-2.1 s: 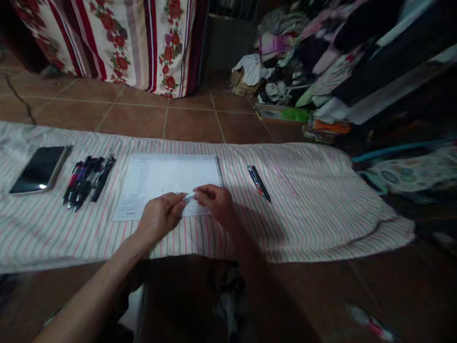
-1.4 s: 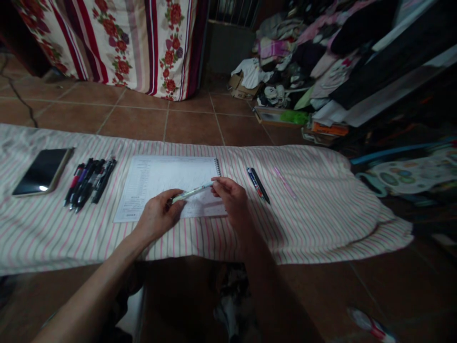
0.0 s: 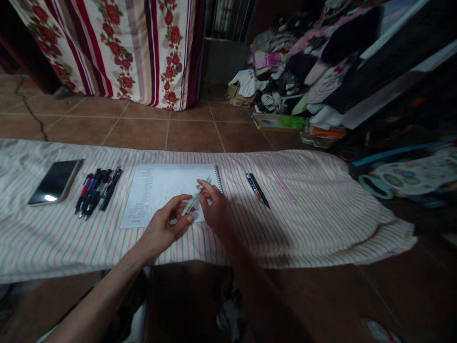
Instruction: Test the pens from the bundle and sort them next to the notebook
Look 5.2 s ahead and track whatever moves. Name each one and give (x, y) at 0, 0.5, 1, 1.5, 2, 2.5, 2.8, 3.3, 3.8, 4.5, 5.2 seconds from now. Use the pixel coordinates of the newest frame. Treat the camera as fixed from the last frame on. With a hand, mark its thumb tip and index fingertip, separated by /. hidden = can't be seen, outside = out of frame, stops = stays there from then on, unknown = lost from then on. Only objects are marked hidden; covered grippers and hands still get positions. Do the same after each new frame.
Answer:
pale green pen: (196, 198) (196, 201) (193, 201) (194, 205) (193, 206) (190, 205) (191, 205) (209, 199) (212, 188) (204, 183) (207, 182)
left hand: (192, 216)/(191, 200) (193, 225)/(197, 205) (196, 224)/(200, 218) (197, 233)/(203, 219) (193, 235)/(203, 221) (191, 243)/(199, 233) (190, 245)/(199, 232) (184, 225)/(192, 215) (185, 223)/(189, 210) (183, 217)/(188, 207) (183, 215)/(188, 206)
right hand: (203, 194)/(196, 181) (200, 192)/(190, 186) (196, 194)/(185, 189) (195, 195)/(185, 191) (188, 199)/(185, 193) (190, 214)/(182, 203) (188, 209)/(181, 201) (197, 187)/(194, 181) (195, 183)/(195, 186) (190, 180)/(188, 182) (193, 180)/(193, 183)

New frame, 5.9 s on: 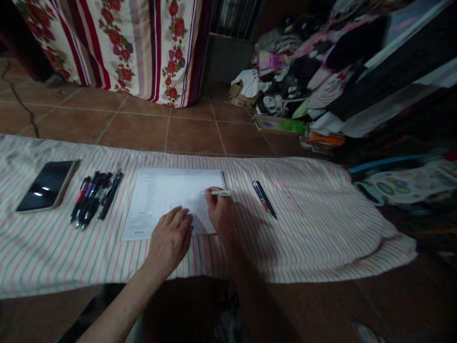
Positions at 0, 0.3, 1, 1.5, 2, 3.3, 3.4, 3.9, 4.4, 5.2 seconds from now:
pale green pen: (220, 193) (219, 194) (203, 209) (210, 215) (204, 221) (203, 220) (201, 218) (204, 217) (204, 216) (208, 220)
left hand: (190, 227)/(194, 217) (190, 228)/(194, 217) (206, 228)/(205, 211) (206, 254)/(217, 233) (200, 258)/(212, 241) (201, 257)/(209, 244) (200, 254)/(207, 240) (208, 233)/(207, 220) (211, 229)/(209, 219) (214, 239)/(212, 222)
right hand: (208, 191)/(206, 192) (208, 191)/(206, 192) (197, 206)/(193, 194) (206, 209)/(200, 197) (197, 215)/(191, 204) (197, 216)/(190, 203) (197, 214)/(190, 200) (197, 211)/(196, 197) unknown

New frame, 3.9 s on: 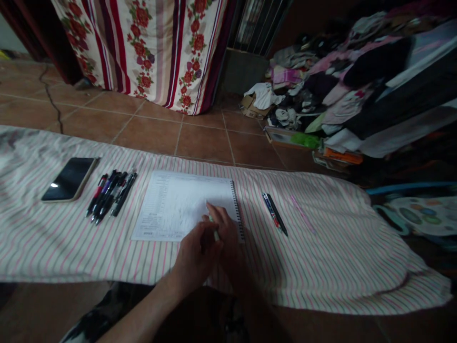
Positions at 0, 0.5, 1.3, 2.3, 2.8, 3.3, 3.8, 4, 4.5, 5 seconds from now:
pale green pen: (213, 225) (213, 224) (218, 229) (218, 232) (214, 233) (215, 236) (240, 222) (258, 209) (295, 218) (315, 212)
left hand: (216, 242)/(216, 229) (220, 238)/(218, 228) (222, 249)/(221, 231) (213, 263)/(220, 241) (211, 260)/(214, 243) (213, 264)/(219, 244) (205, 254)/(212, 235) (201, 244)/(209, 230) (210, 239)/(216, 230) (210, 239)/(214, 234)

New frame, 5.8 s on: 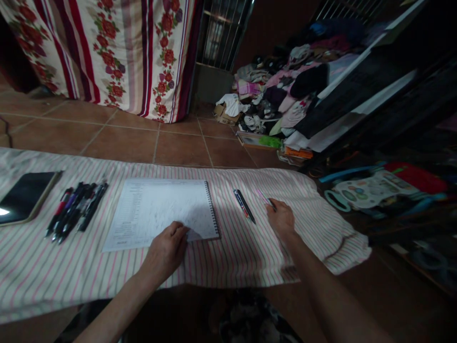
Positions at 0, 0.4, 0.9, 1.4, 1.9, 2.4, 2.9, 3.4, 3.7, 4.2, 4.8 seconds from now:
black pen: (94, 207) (94, 207) (94, 207) (94, 207) (95, 201) (101, 199) (160, 215) (167, 220) (169, 215) (175, 214) (180, 214)
left hand: (185, 236)/(192, 231) (183, 239)/(190, 238) (160, 231)/(170, 224) (96, 213)/(98, 211) (94, 213)/(95, 210) (96, 213)/(96, 210) (146, 230)/(146, 227) (164, 229)/(163, 218) (158, 223)/(160, 215) (168, 226)/(171, 214) (174, 224)/(178, 213)
right hand: (269, 206)/(269, 200) (269, 206)/(269, 199) (239, 195)/(238, 189) (171, 227)/(164, 220) (172, 222)/(164, 216) (172, 221)/(165, 214) (175, 207)/(174, 205) (177, 208)/(177, 214) (188, 203)/(185, 208) (187, 207)/(182, 206) (188, 207)/(183, 208)

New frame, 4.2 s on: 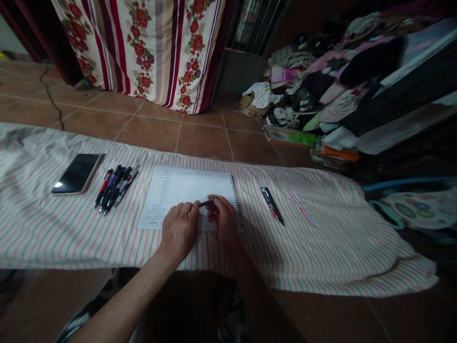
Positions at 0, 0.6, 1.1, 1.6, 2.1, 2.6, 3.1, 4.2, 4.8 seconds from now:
black pen: (202, 205) (207, 205) (208, 205) (209, 204) (208, 207) (209, 208) (212, 204) (205, 211) (212, 218)
black pen cap: hidden hidden hidden hidden hidden hidden hidden (213, 201) (238, 192)
left hand: (195, 215)/(198, 204) (201, 214)/(205, 204) (204, 212)/(207, 204) (207, 211)/(208, 201) (199, 215)/(203, 210) (201, 216)/(204, 213) (207, 211)/(210, 200) (203, 217)/(204, 210) (210, 227)/(214, 232)
right hand: (215, 199)/(209, 198) (217, 200)/(210, 200) (216, 199)/(210, 199) (217, 199)/(212, 198) (215, 199)/(211, 201) (214, 200)/(211, 201) (218, 198)/(215, 198) (213, 199)/(210, 201) (239, 191)/(232, 196)

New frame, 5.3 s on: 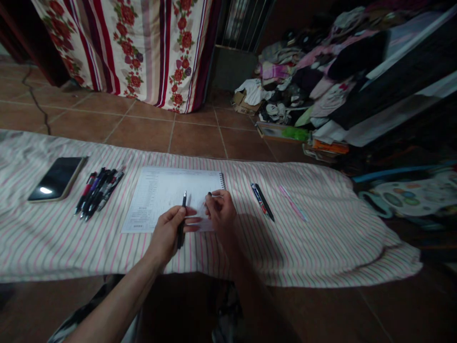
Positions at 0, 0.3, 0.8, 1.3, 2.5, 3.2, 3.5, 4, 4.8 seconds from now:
black pen: (182, 220) (179, 218) (176, 212) (183, 213) (210, 206) (212, 205) (212, 203) (205, 202) (188, 201)
black pen cap: (213, 195) (187, 209) hidden hidden hidden hidden (172, 205) (134, 199) (125, 203)
left hand: (189, 209)/(192, 213) (179, 205)/(184, 205) (175, 202)/(180, 199) (180, 205)/(186, 196) (194, 231)/(204, 231) (192, 224)/(196, 214) (169, 210)/(176, 203) (133, 202)/(141, 193) (165, 203)/(169, 200)
right hand: (210, 195)/(215, 194) (186, 212)/(186, 211) (181, 218)/(171, 207) (178, 220)/(175, 205) (204, 198)/(201, 206) (206, 197)/(204, 204) (205, 197)/(203, 200) (201, 203)/(199, 193) (188, 206)/(189, 202)

